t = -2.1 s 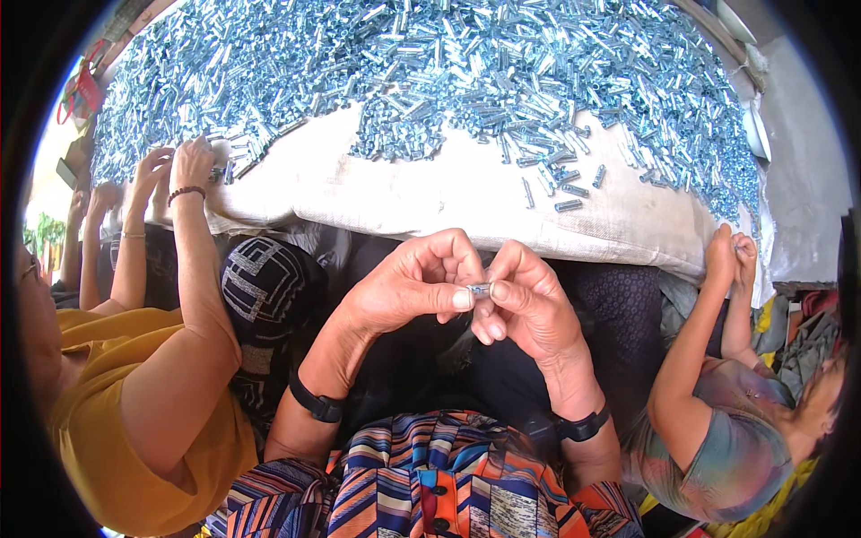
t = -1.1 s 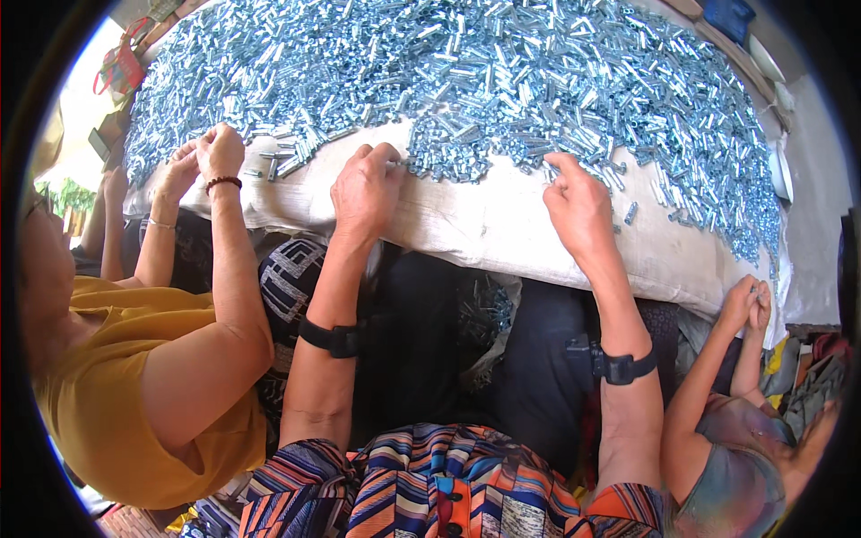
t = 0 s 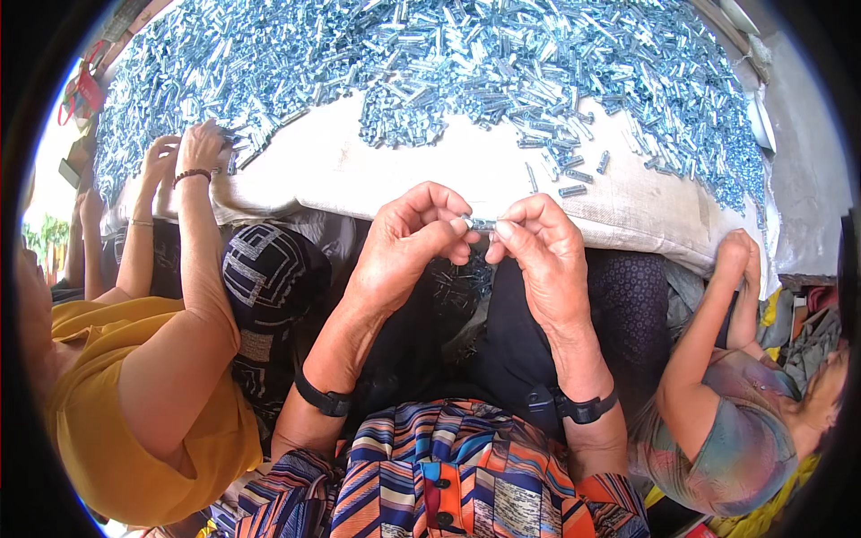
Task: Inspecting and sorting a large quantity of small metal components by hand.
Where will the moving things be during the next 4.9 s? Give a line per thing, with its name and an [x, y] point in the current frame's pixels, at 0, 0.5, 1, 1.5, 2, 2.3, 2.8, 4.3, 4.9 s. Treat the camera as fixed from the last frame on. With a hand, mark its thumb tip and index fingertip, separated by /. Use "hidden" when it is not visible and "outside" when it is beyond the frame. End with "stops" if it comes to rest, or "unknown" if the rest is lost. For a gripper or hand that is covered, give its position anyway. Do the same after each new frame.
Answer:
silver metal sleeve: [484, 225] [486, 246] [461, 284] hidden hidden hidden hidden hidden hidden
silver metal sleeve: [531, 178] [531, 178] [531, 178] [524, 173] [509, 201] [501, 215] [488, 224] hidden hidden
silver metal sleeve: hidden hidden hidden hidden hidden hidden hidden [548, 164] [524, 188]
left hand: [460, 220]/[466, 212] [473, 263]/[468, 248] [416, 241]/[411, 228] [369, 147]/[357, 141] [363, 146]/[353, 140] [374, 161]/[376, 149] [466, 224]/[476, 219] [382, 191]/[374, 193] [385, 143]/[367, 139]
right hand: [503, 224]/[506, 223] [511, 241]/[508, 243] [509, 237]/[513, 231] [528, 182]/[541, 178] [513, 211]/[519, 210] [512, 223]/[510, 221] [506, 229]/[502, 226] [552, 170]/[554, 160] [523, 192]/[527, 176]

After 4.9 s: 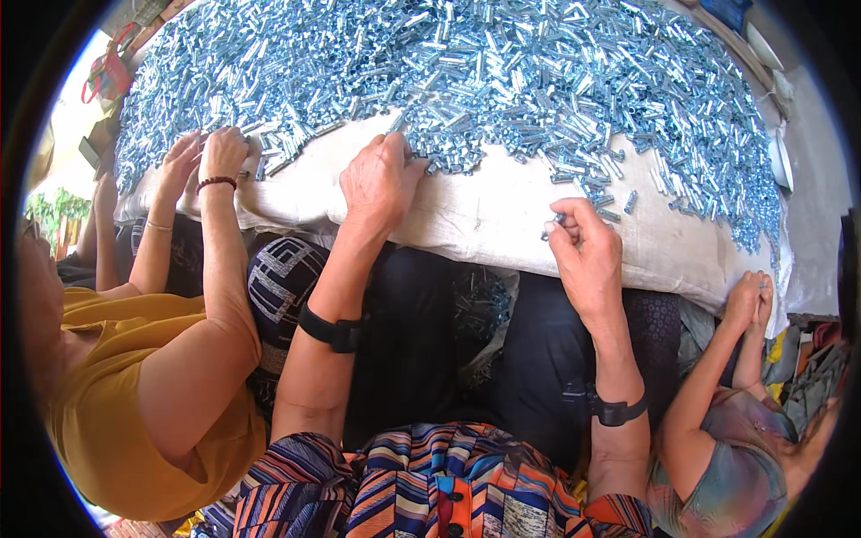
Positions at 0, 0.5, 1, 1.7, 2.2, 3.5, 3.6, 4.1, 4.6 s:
silver metal sleeve: [554, 225] [537, 251] [528, 243] [512, 261] [513, 271] hidden hidden hidden hidden
small silver cone nut: hidden [405, 164] [490, 234] [496, 253] hidden hidden hidden hidden hidden
left hand: [419, 165]/[400, 159] [401, 171]/[397, 166] [475, 225]/[479, 225] [488, 249]/[495, 248] [493, 262]/[499, 258] [435, 183]/[425, 169] [437, 187]/[427, 173] [443, 183]/[438, 177] [498, 235]/[502, 231]
right hand: [553, 228]/[558, 213] [555, 248]/[553, 243] [550, 244]/[549, 244] [529, 273]/[538, 270] [532, 275]/[536, 274] [548, 236]/[550, 226] [547, 238]/[548, 228] [550, 236]/[548, 228] [548, 247]/[547, 240]

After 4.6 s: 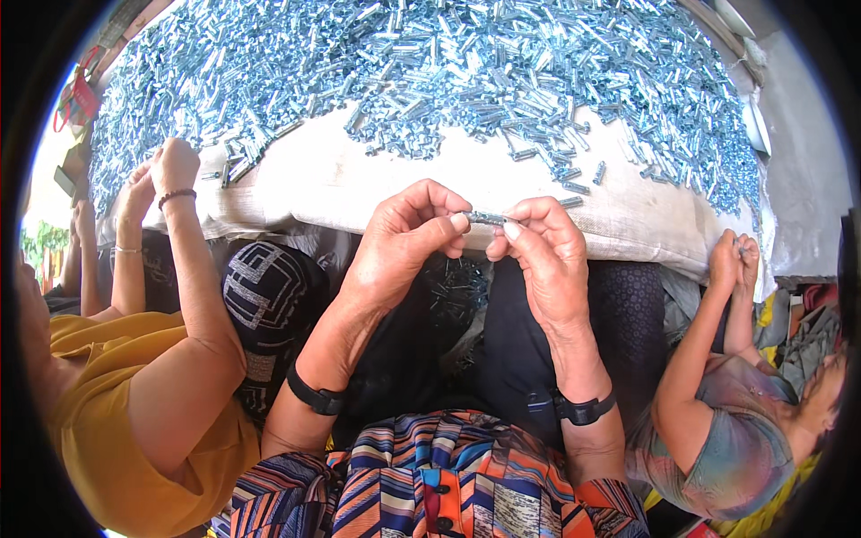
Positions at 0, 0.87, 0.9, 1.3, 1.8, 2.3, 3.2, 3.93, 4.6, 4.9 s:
silver metal sleeve: [488, 218] [484, 257] [483, 263] [459, 275] hidden hidden hidden hidden hidden hidden
silver metal sleeve: hidden hidden hidden hidden hidden [506, 177] [486, 230] [479, 266] hidden hidden
small silver cone nut: hidden hidden hidden hidden hidden [400, 164] [473, 232] hidden hidden hidden
left hand: [461, 217]/[465, 212] [469, 264]/[466, 258] [471, 271]/[467, 264] [433, 259]/[432, 245] [371, 155]/[361, 148] [391, 168]/[397, 169] [465, 229]/[466, 228] [461, 222]/[461, 217] [503, 199]/[484, 143] [534, 223]/[525, 163]
right hand: [514, 224]/[513, 218] [508, 255]/[504, 256] [508, 259]/[503, 261] [494, 247]/[489, 245] [515, 142]/[517, 130] [517, 190]/[504, 160] [513, 225]/[513, 227] [501, 254]/[499, 264] [545, 146]/[548, 134] [540, 145]/[545, 136]

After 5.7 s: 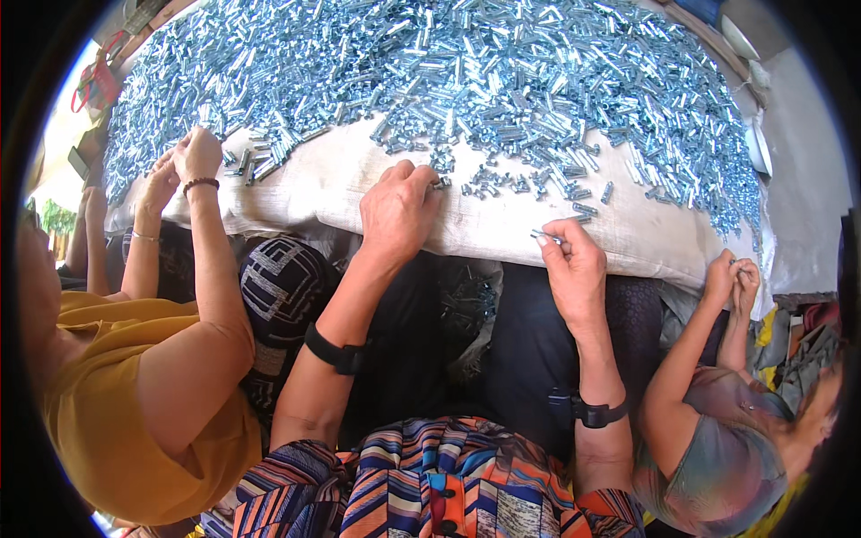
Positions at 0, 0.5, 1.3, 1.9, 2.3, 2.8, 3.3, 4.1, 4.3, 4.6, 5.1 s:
silver metal sleeve: [546, 237] [510, 247] [506, 255] [497, 288] [477, 289] hidden hidden hidden hidden hidden hidden
silver metal sleeve: [581, 219] [581, 219] [581, 219] [581, 219] [581, 219] [576, 216] [531, 255] [513, 266] [513, 270] [513, 270] [492, 296]
small silver cone nut: [439, 184] [470, 228] [493, 255] hidden hidden hidden hidden hidden hidden hidden hidden
small silver cone nut: hidden hidden hidden hidden hidden hidden [482, 243] [497, 264] [498, 268] hidden hidden
left hand: [430, 193]/[430, 179] [470, 230]/[465, 223] [483, 255]/[488, 248] [490, 292]/[486, 287] [456, 257]/[454, 254] [429, 185]/[430, 177] [472, 243]/[481, 238] [486, 259]/[488, 263] [486, 261]/[487, 267] [492, 265]/[490, 268] [472, 275]/[467, 272]
right hand: [546, 240]/[551, 234] [523, 248]/[521, 247] [531, 248]/[532, 251] [520, 274]/[514, 284] [522, 273]/[517, 270] [586, 224]/[581, 207] [549, 244]/[544, 240] [531, 269]/[533, 262] [534, 273]/[534, 265] [533, 278]/[531, 273] [535, 274]/[537, 263]

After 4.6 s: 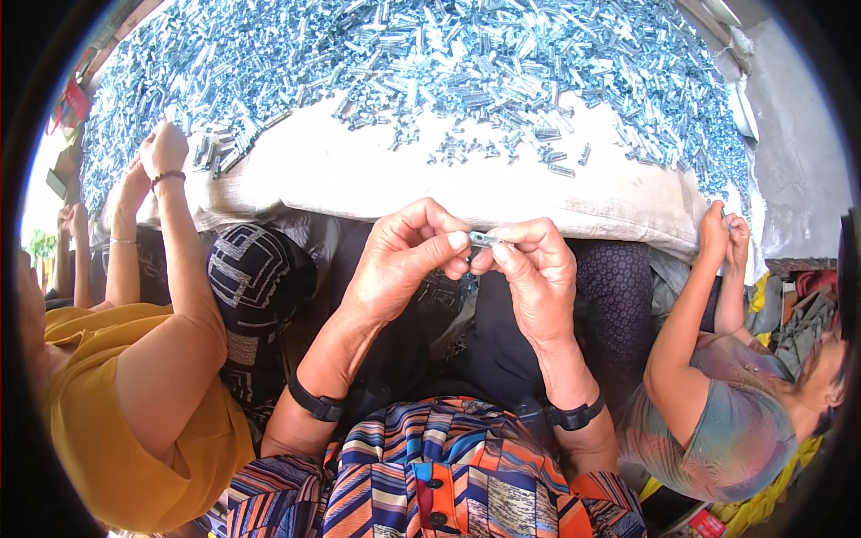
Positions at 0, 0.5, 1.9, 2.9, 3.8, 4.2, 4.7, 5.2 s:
silver metal sleeve: [482, 239] [463, 269] hidden hidden hidden hidden hidden hidden
silver metal sleeve: [561, 169] [561, 169] [484, 223] hidden hidden hidden hidden hidden
silver metal sleeve: hidden hidden hidden [545, 153] [494, 200] [477, 212] [460, 257] hidden
small silver cone nut: hidden hidden hidden hidden [457, 190] [464, 212] hidden hidden
left hand: [458, 235]/[457, 240] [440, 248]/[435, 246] [461, 225]/[465, 218] [420, 195]/[414, 194] [447, 188]/[446, 184] [455, 212]/[455, 209] [447, 262]/[446, 244] [419, 165]/[417, 147]
right hand: [505, 246]/[502, 242] [507, 243]/[510, 232] [511, 225]/[510, 221] [540, 162]/[542, 154] [514, 190]/[511, 194] [501, 208]/[499, 209] [484, 244]/[481, 245] [554, 171]/[557, 159]

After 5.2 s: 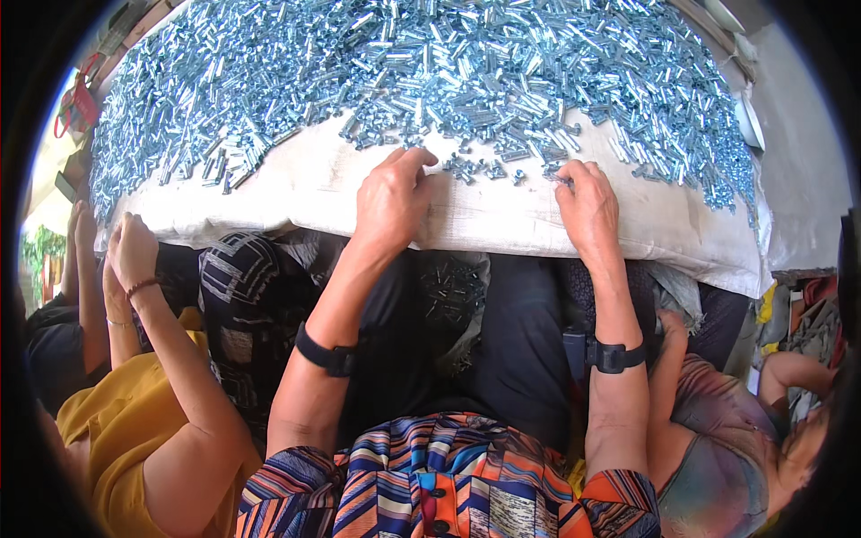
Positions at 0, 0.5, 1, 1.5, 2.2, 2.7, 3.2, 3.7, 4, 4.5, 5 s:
silver metal sleeve: [562, 179] [527, 203] [483, 232] [484, 246] hidden hidden hidden hidden hidden hidden hidden
silver metal sleeve: hidden hidden hidden hidden hidden [540, 158] [544, 164] [492, 213] [484, 226] [485, 266] [453, 271]
small silver cone nut: hidden [430, 175] [468, 225] hidden hidden hidden hidden hidden hidden hidden hidden
small silver cone nut: hidden hidden hidden hidden hidden hidden [453, 173] [478, 212] [471, 225] hidden hidden
left hand: [430, 183]/[428, 164] [432, 185]/[430, 174] [460, 227]/[467, 220] [468, 247]/[468, 242] [430, 227]/[426, 225] [445, 168]/[446, 159] [444, 180]/[442, 174] [470, 218]/[469, 217] [461, 233]/[456, 231] [474, 279]/[465, 264] [448, 226]/[443, 221]
right hand: [564, 189]/[568, 176] [532, 213]/[536, 209] [498, 240]/[501, 235] [499, 255]/[503, 249] [548, 190]/[550, 187] [541, 165]/[546, 154] [545, 174]/[549, 164] [505, 223]/[504, 216] [499, 235]/[500, 225] [504, 257]/[494, 261] [509, 213]/[509, 215]

